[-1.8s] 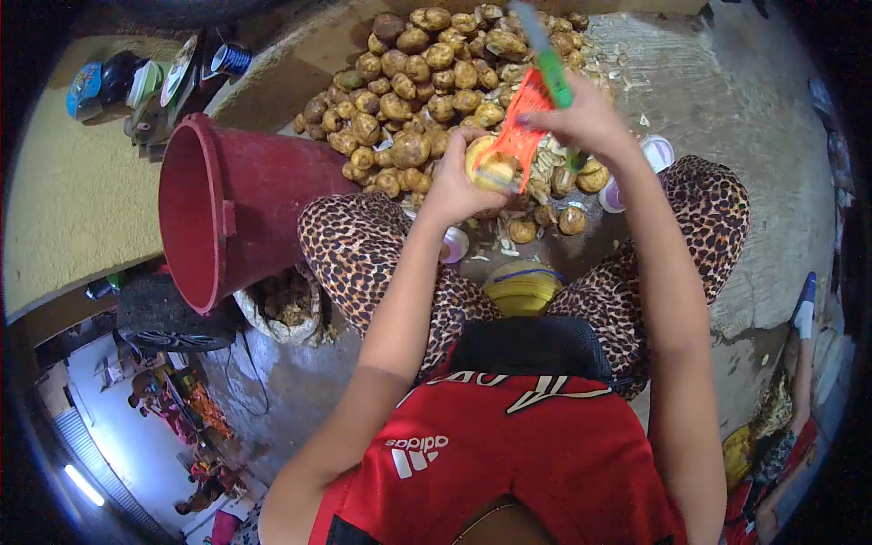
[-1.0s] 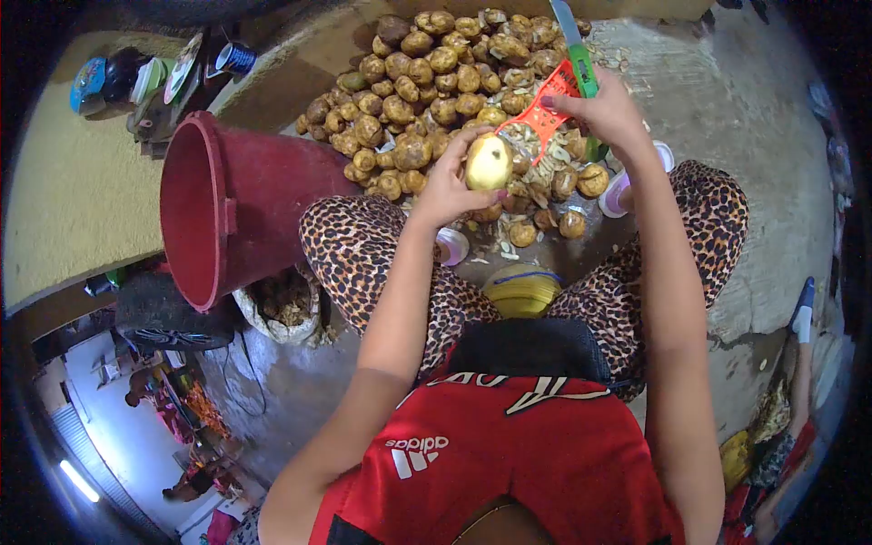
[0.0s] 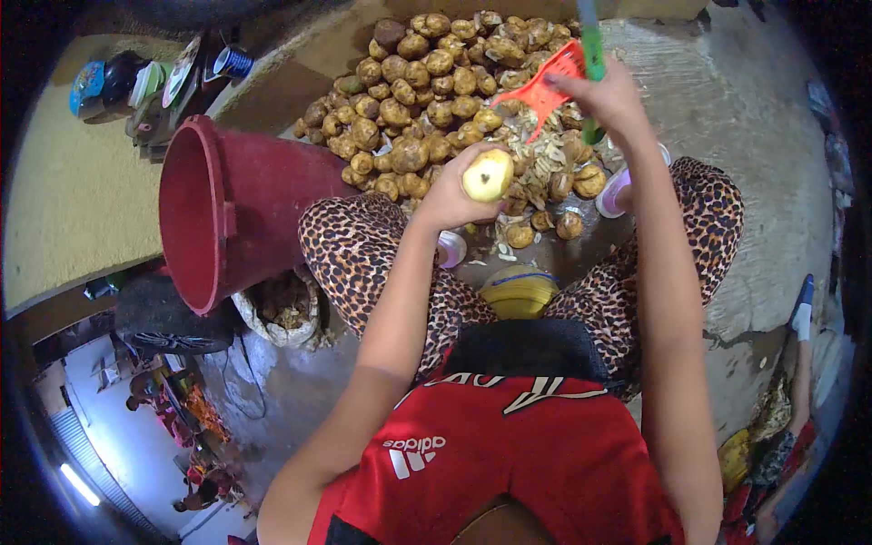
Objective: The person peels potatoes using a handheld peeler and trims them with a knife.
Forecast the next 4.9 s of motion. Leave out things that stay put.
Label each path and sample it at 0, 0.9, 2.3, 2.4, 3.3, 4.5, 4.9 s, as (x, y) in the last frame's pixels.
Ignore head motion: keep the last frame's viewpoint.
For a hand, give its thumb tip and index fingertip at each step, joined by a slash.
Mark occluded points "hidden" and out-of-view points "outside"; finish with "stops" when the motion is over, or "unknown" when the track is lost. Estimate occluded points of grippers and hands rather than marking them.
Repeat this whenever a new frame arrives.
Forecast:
peeled yellow potato: (488, 174) (464, 151) (479, 185) (478, 185) (442, 153) (424, 117) (422, 117)
orange plastic peeler: (548, 86) (535, 128) (540, 85) (511, 115) (520, 142) (502, 180) (501, 182)
green-handled knife: (593, 52) (559, 76) (582, 49) (553, 67) (517, 111) (462, 127) (461, 127)
left hand: (504, 206)/(504, 152) (442, 144)/(461, 124) (464, 144)/(497, 156) (467, 143)/(498, 155) (470, 183)/(447, 132) (449, 140)/(421, 97) (447, 138)/(413, 95)
right hand: (554, 80)/(571, 71) (535, 121)/(549, 105) (540, 81)/(558, 73) (514, 108)/(530, 89) (535, 127)/(507, 90) (464, 136)/(479, 129) (460, 136)/(479, 133)

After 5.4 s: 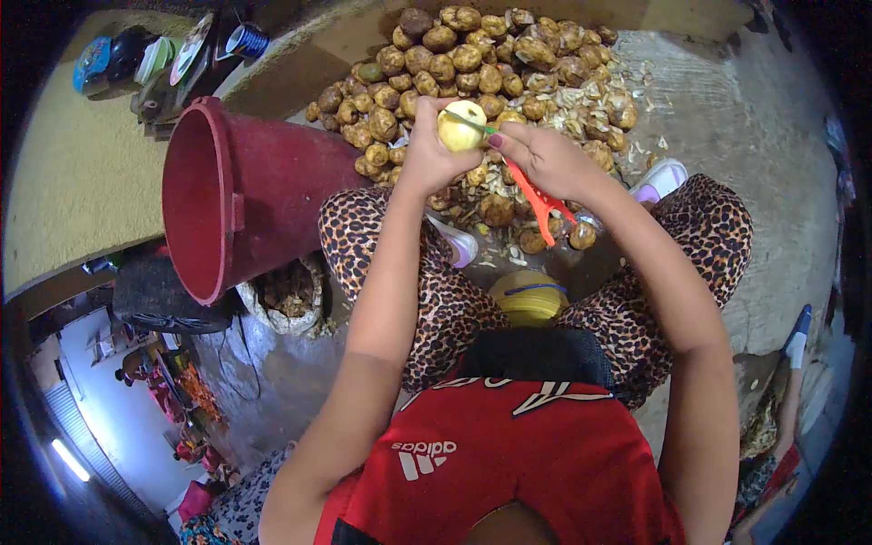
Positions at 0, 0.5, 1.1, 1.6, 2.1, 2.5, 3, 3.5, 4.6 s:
peeled yellow potato: (461, 125) (463, 125) (465, 117) (459, 115) (469, 123) (469, 130) (472, 131) stops
orange plastic peeler: (535, 198) (539, 195) (534, 189) (527, 195) (558, 178) (572, 191) (570, 194) (568, 205) (556, 196)
green-handled knife: (490, 132) (490, 130) (500, 130) (486, 129) (507, 118) (514, 140) (515, 141) (515, 154) (504, 146)
left hand: (484, 149)/(455, 105) (480, 151)/(453, 108) (491, 141)/(464, 96) (480, 136)/(449, 99) (487, 151)/(470, 106) (483, 161)/(486, 99) (480, 168)/(489, 103) (470, 173)/(487, 120) (484, 170)/(485, 117)
right hand: (497, 141)/(511, 150) (497, 133)/(506, 156) (499, 139)/(517, 135) (491, 138)/(502, 145) (515, 113)/(525, 157) (525, 126)/(538, 182) (525, 134)/(537, 183) (523, 151)/(535, 191) (513, 138)/(524, 187)

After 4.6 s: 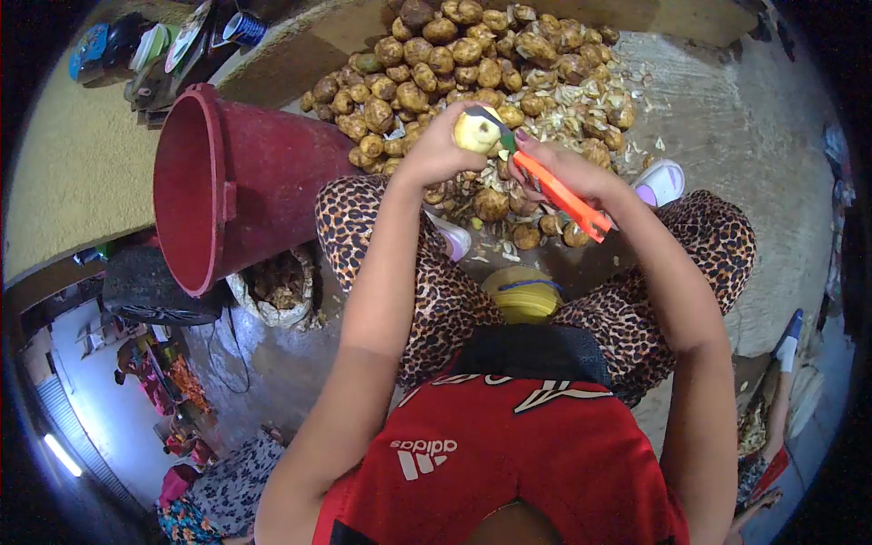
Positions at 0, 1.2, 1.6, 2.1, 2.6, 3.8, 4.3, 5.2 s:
peeled yellow potato: (477, 129) (474, 109) (470, 108) (473, 111) (476, 114) (484, 129) stops
orange plastic peeler: (559, 193) (539, 207) (536, 204) (533, 198) (547, 189) (571, 197) (562, 199) (581, 179)
green-handled knife: (508, 140) (509, 142) (505, 138) (503, 129) (497, 123) (514, 145) (506, 142) (524, 128)
left hand: (486, 164)/(489, 111) (492, 145)/(472, 91) (491, 140)/(467, 89) (492, 135)/(465, 91) (489, 138)/(470, 99) (488, 158)/(494, 103) (492, 156)/(493, 98) (490, 157)/(486, 105)
right hand: (518, 133)/(527, 183) (507, 153)/(527, 150) (502, 148)/(524, 145) (501, 139)/(516, 143) (504, 129)/(508, 149) (524, 140)/(533, 189) (517, 134)/(520, 190) (534, 121)/(543, 171)

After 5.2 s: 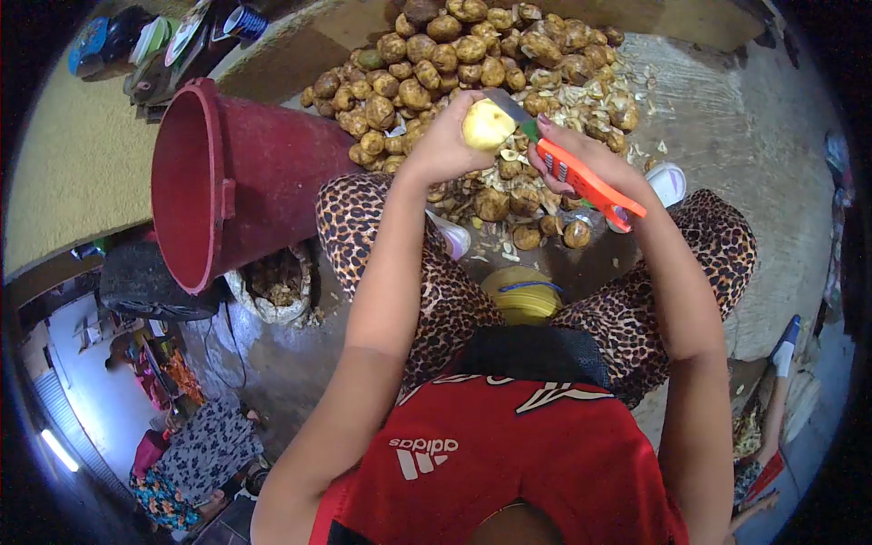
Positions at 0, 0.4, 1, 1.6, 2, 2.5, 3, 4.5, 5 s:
orange plastic peeler: (586, 181) (585, 184) (583, 185) (577, 187) (560, 194) (542, 205) (542, 198) (596, 183) (591, 194)
right hand: (540, 121)/(548, 173) (537, 123)/(550, 175) (534, 131)/(546, 182) (531, 129)/(539, 186) (530, 128)/(544, 151) (513, 144)/(532, 152) (513, 136)/(535, 145) (550, 127)/(555, 174) (541, 133)/(554, 185)

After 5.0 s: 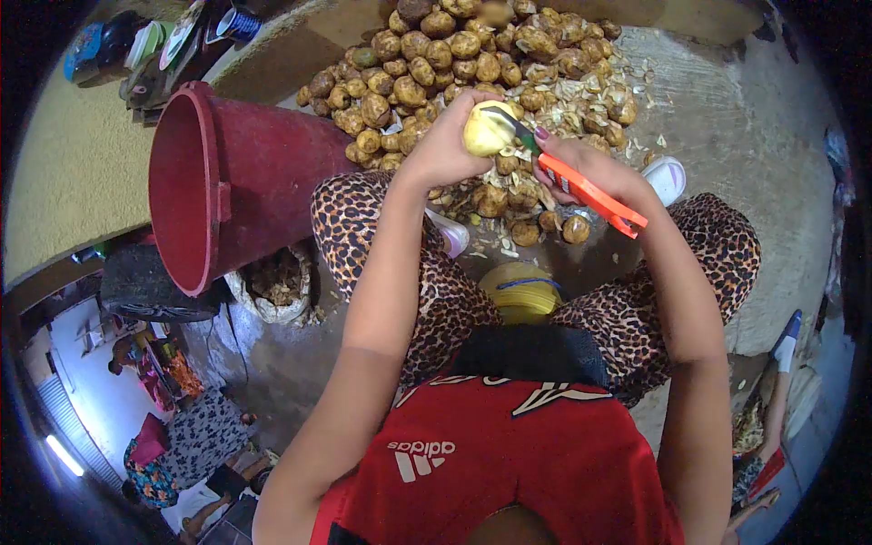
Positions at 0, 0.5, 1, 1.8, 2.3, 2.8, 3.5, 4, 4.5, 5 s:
peeled yellow potato: (489, 128) (483, 121) (474, 114) (314, 97) (206, 189) hidden hidden hidden hidden hidden
orange plastic peeler: (590, 193) (579, 192) (582, 184) (644, 143) (664, 84) (669, 41) (610, 70) (572, 120) (558, 108) (563, 108)
green-handled knife: (527, 139) (520, 137) (547, 117) (617, 64) (680, 81) (692, 26) (624, 17) (566, 61) (547, 55) (553, 55)
large brown potato with a crack: (465, 45) (465, 45) (465, 45) (465, 45) (465, 45) (468, 29) (485, 20) (471, 74) (468, 74) (467, 67)
left hand: (490, 158)/(500, 102) (483, 147)/(484, 92) (488, 147)/(482, 92) (351, 101)/(323, 81) (183, 183)/(159, 182) (464, 29)/(459, 20) (498, 53)/(474, 6) (506, 106)/(464, 52) (505, 104)/(468, 58) (509, 103)/(461, 50)
right hand: (538, 131)/(552, 184) (531, 132)/(543, 175) (557, 117)/(567, 139) (635, 57)/(610, 103) (692, 44)/(665, 46) (683, 19)/(673, 18) (623, 29)/(617, 33) (577, 70)/(569, 73) (555, 72)/(556, 65) (559, 68)/(562, 61)

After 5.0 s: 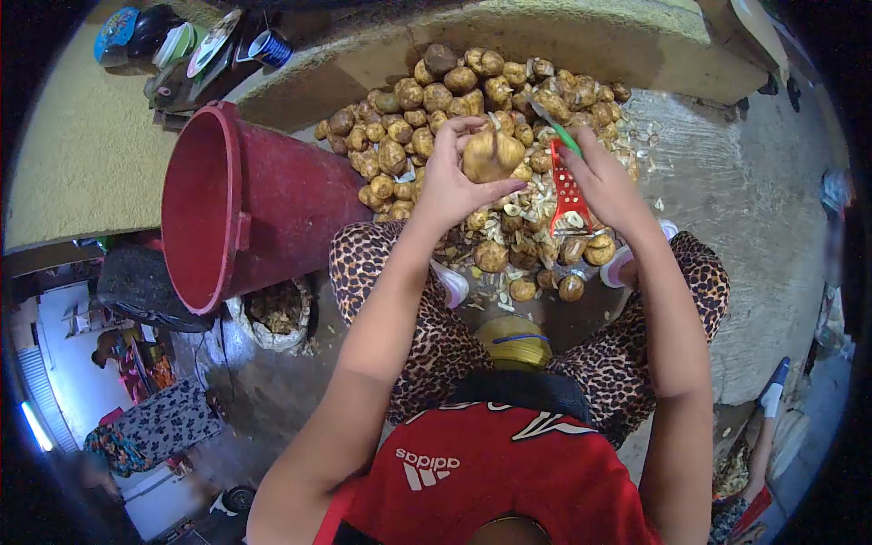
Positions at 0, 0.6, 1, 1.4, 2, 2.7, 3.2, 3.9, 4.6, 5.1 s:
orange plastic peeler: (568, 188) (542, 219) (550, 242) (566, 219) (546, 245) (547, 225) (539, 225) (526, 243) (535, 236) (544, 218)
green-handled knife: (565, 138) (522, 177) (519, 185) (548, 159) (520, 186) (522, 172) (530, 163) (511, 178) (515, 169) (533, 163)
large brown potato with a crack: (492, 155) (484, 156) (486, 165) (482, 176) (487, 165) (486, 165) (472, 146) (491, 154) (494, 158) (481, 146)
left hand: (522, 184)/(484, 128) (504, 186)/(495, 155) (499, 198)/(500, 168) (496, 214)/(494, 168) (501, 197)/(503, 171) (506, 196)/(494, 161) (498, 170)/(472, 139) (501, 179)/(474, 149) (505, 180)/(479, 155) (508, 164)/(478, 135)
right hand: (569, 152)/(572, 142) (530, 192)/(534, 171) (527, 198)/(539, 186) (556, 171)/(565, 172) (526, 198)/(541, 194) (532, 182)/(542, 180) (533, 172)/(540, 184) (518, 190)/(528, 193) (523, 179)/(529, 188) (536, 169)/(529, 191)

